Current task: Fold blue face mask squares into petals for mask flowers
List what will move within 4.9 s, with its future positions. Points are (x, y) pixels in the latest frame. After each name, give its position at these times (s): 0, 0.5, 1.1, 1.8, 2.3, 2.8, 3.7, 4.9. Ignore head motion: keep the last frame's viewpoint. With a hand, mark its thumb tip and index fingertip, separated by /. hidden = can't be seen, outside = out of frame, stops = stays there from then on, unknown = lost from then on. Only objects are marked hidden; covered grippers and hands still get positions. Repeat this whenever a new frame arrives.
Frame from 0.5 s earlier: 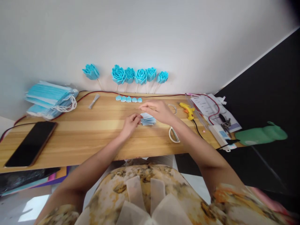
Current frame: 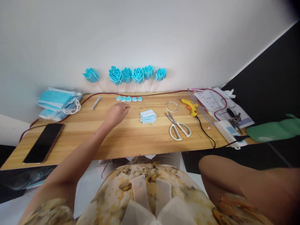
left hand: (127, 108)/(129, 108) (118, 99)/(119, 96) (116, 100)/(117, 101) (124, 99)/(124, 98) (125, 101)/(125, 98) (132, 99)/(130, 97) (142, 100)/(143, 98) (147, 119)/(147, 118)

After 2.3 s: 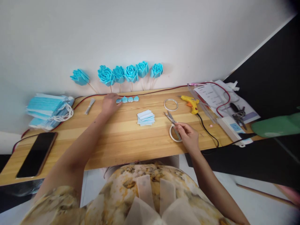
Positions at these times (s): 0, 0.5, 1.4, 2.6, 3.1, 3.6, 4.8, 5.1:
left hand: (121, 102)/(120, 99) (127, 100)/(126, 98) (138, 100)/(139, 97) (144, 122)/(145, 120) (135, 119)/(137, 111) (133, 119)/(136, 113) (139, 128)/(139, 132) (137, 124)/(135, 129)
right hand: (177, 125)/(174, 125) (177, 125)/(174, 125) (181, 125)/(178, 124) (151, 117)/(147, 115) (156, 115)/(151, 110) (156, 123)/(151, 117) (146, 127)/(145, 126) (146, 125)/(145, 126)

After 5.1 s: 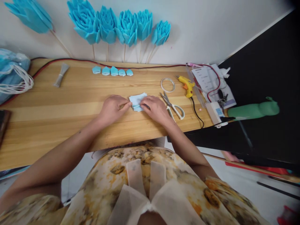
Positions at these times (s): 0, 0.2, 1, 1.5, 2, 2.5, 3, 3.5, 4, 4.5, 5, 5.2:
blue and white mask square: (138, 99) (138, 99) (138, 99) (138, 99) (138, 99) (138, 100) (142, 83) (134, 97) (133, 90) (128, 91) (131, 95) (131, 94)
left hand: (132, 103)/(129, 110) (132, 102)/(129, 108) (133, 106)/(136, 108) (131, 102)/(131, 108) (134, 108)/(136, 108) (134, 111)/(137, 110) (134, 111)/(136, 112) (143, 101)/(139, 102) (141, 96)/(135, 104) (135, 96)/(132, 102) (135, 98)/(132, 104) (135, 97)/(133, 104)
right hand: (141, 105)/(140, 107) (142, 105)/(140, 107) (141, 106)/(139, 105) (143, 105)/(140, 106) (145, 104)/(143, 105) (137, 93)/(133, 95) (149, 82)/(147, 84) (140, 94)/(137, 96) (151, 88)/(144, 84) (138, 97)/(137, 98) (140, 98)/(140, 98) (141, 97)/(141, 97)

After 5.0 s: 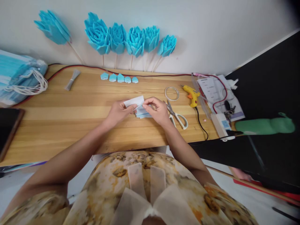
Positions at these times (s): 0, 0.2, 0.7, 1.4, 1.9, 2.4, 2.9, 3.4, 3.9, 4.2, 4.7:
right hand: (143, 105)/(143, 105) (144, 105)/(144, 105) (142, 107)/(142, 94) (143, 105)/(142, 100) (144, 103)/(146, 108) (145, 102)/(148, 108) (142, 105)/(142, 103) (142, 105)/(142, 104) (143, 104)/(141, 100) (143, 105)/(141, 99) (142, 105)/(142, 104)

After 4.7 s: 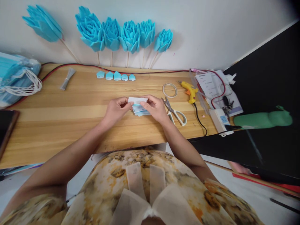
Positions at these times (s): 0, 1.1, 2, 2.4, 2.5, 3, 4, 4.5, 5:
blue and white mask square: (138, 101) (131, 94) (133, 97) (134, 99) (135, 100) (136, 100) (140, 101) (141, 109) (139, 110)
left hand: (134, 103)/(132, 108) (133, 100)/(129, 104) (134, 101)/(131, 108) (136, 104)/(133, 110) (136, 104)/(133, 110) (139, 106)/(137, 107) (139, 106)/(137, 107) (139, 110)/(137, 114) (139, 111)/(135, 114)
right hand: (140, 102)/(139, 101) (145, 103)/(139, 94) (138, 105)/(137, 106) (139, 104)/(140, 105) (139, 104)/(141, 105) (140, 104)/(140, 104) (138, 105)/(139, 106) stops

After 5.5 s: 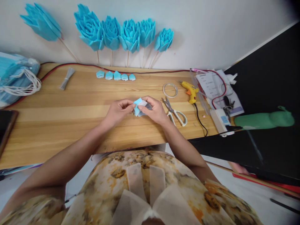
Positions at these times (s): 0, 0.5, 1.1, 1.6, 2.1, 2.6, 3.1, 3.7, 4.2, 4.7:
blue and white mask square: (139, 104) (137, 110) (137, 110) (136, 108) (136, 107) (141, 101) (139, 103) (137, 100) (137, 97) (135, 99)
right hand: (138, 107)/(138, 103) (140, 106)/(138, 107) (141, 106)/(138, 108) (141, 104)/(137, 98) (139, 107)/(135, 99) (142, 103)/(141, 93) (143, 101)/(142, 94) (138, 106)/(140, 102) (140, 105)/(139, 105) (141, 106)/(137, 102)

